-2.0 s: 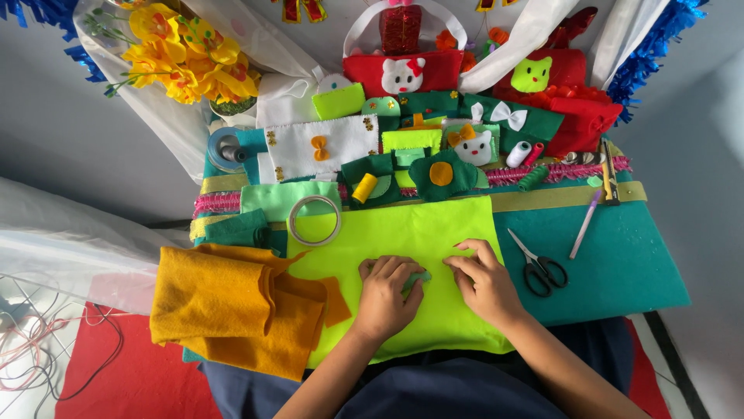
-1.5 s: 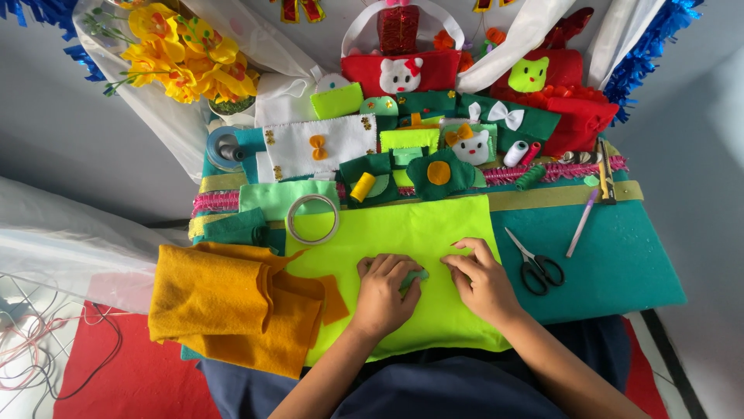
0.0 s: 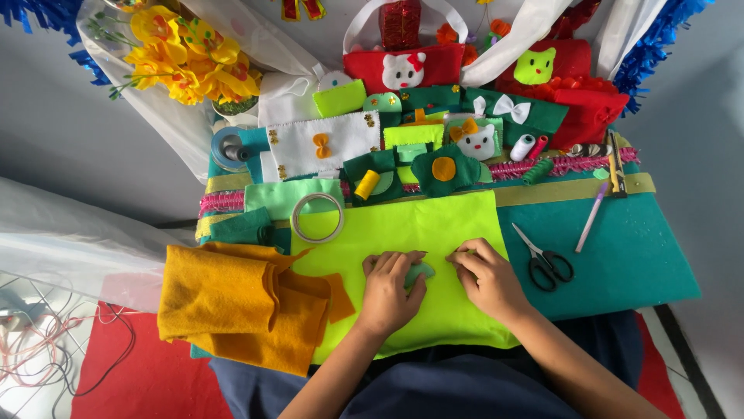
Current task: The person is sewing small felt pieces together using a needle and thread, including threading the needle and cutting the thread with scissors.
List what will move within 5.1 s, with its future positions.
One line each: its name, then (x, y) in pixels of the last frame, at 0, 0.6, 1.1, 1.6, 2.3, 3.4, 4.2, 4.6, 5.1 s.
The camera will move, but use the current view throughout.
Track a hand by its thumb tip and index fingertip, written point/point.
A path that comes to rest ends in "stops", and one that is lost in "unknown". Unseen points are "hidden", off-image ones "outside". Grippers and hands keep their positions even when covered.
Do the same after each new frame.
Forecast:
mint green semicircle felt piece: (420, 272) (419, 271) (417, 270) (420, 280) (450, 260) (498, 233) (510, 222) stops
left hand: (421, 275)/(422, 257) (419, 274)/(421, 257) (418, 271)/(412, 250) (430, 282)/(428, 260) (420, 272)/(423, 263) (410, 266)/(407, 268) (442, 280)/(432, 241) (453, 287)/(432, 240) (444, 280)/(438, 254)
right hand: (457, 260)/(448, 261) (457, 262)/(449, 262) (459, 263)/(451, 263) (441, 280)/(435, 286) (474, 256)/(465, 258) (517, 244)/(512, 242) (492, 245)/(487, 242) (443, 255)/(442, 255) (449, 257)/(446, 254)

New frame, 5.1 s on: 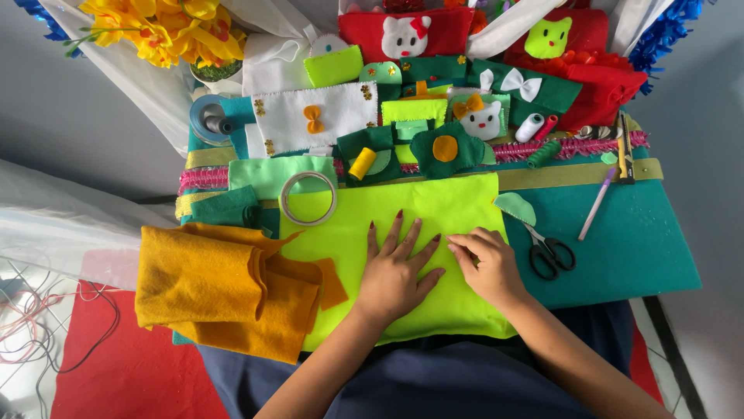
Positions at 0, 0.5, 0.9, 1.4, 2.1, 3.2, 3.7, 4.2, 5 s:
white thread spool: (529, 127) (529, 127) (529, 127) (529, 127) (529, 127) (529, 127) (529, 127) (529, 127) (506, 125)
left hand: (445, 269)/(439, 241) (445, 269)/(438, 236) (454, 277)/(439, 231) (452, 278)/(419, 214) (404, 246)/(397, 231) (433, 264)/(429, 270) (422, 264)/(416, 272) (419, 263)/(423, 263) (425, 265)/(424, 270)
right hand: (450, 244)/(446, 242) (450, 244)/(449, 245) (448, 249)/(448, 244) (451, 248)/(454, 214) (452, 246)/(452, 251) (440, 267)/(440, 261) (559, 138)/(560, 134) (537, 141)/(536, 137) (500, 136)/(500, 109)

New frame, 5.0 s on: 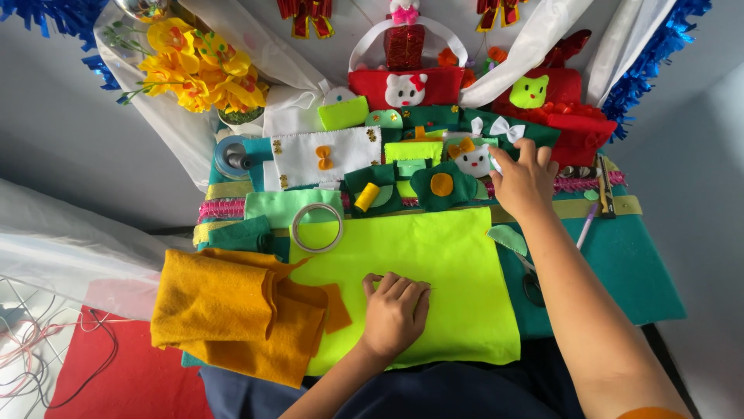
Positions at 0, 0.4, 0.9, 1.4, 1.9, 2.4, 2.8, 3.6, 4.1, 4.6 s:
dark gray thread spool: (238, 159) (238, 159) (238, 159) (238, 159) (238, 159) (238, 159) (238, 159) (240, 154) (408, 249) (439, 263)
white thread spool: (496, 163) (514, 165) (518, 173) (514, 167) stops
sewing needle: (436, 287) (433, 284) (433, 283) (434, 283) (435, 284) (424, 276) hidden hidden (419, 267) hidden
left hand: (426, 289)/(425, 293) (425, 287)/(424, 291) (425, 288)/(422, 292) (426, 288)/(421, 293) (426, 288)/(422, 294) (424, 281)/(423, 281) (362, 209)/(350, 189) (252, 161)/(243, 152) (391, 248)/(402, 236) (427, 280)/(424, 260)
right hand: (493, 174)/(492, 150) (508, 169)/(518, 161) (533, 162)/(532, 163) (510, 169)/(520, 164) (514, 166)/(526, 158) (427, 281)/(425, 280) (440, 259)/(436, 260) (431, 264)/(427, 263) (451, 257)/(441, 252) (453, 275)/(450, 251)

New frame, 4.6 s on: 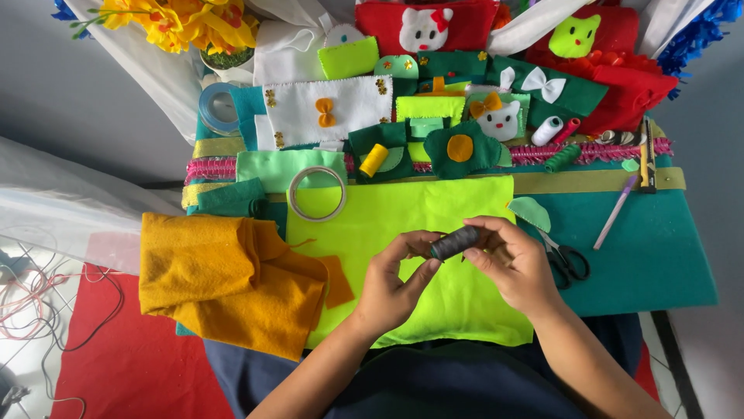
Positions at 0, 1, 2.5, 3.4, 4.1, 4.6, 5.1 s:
dark gray thread spool: (455, 243) (470, 252) (558, 247) stops
left hand: (439, 260)/(438, 238) (423, 242)/(428, 241) (407, 238)/(406, 224) (446, 261)/(443, 232) (426, 241)/(440, 241) (426, 236)/(442, 233) (432, 241)/(438, 227)
right hand: (468, 254)/(467, 226) (467, 261)/(478, 244) (444, 269)/(450, 270) (439, 275)/(441, 274) (481, 242)/(473, 242) (496, 235)/(483, 238) (488, 247)/(476, 249)

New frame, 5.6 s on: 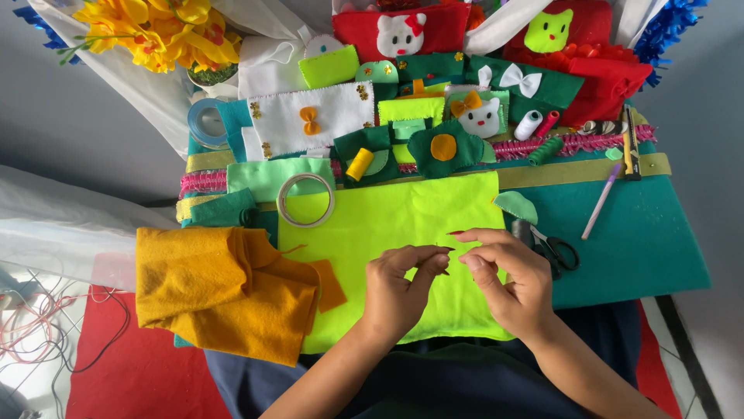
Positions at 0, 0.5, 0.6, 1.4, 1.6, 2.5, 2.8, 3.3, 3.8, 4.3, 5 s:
left hand: (449, 256)/(448, 252) (456, 267)/(458, 261) (456, 268)/(457, 262) (460, 268)/(460, 263) (460, 266)/(461, 264) (456, 264)/(457, 261) (456, 266)/(457, 262) (453, 264)/(455, 261) (450, 260)/(452, 262) (445, 259)/(446, 257) (434, 258)/(437, 259)
right hand: (469, 253)/(459, 262) (466, 260)/(462, 282) (465, 262)/(462, 283) (464, 258)/(458, 278) (465, 259)/(460, 278) (463, 255)/(456, 275) (463, 253)/(457, 274) (460, 253)/(456, 274) (461, 251)/(451, 255) (449, 261)/(449, 241) (489, 229)/(486, 234)

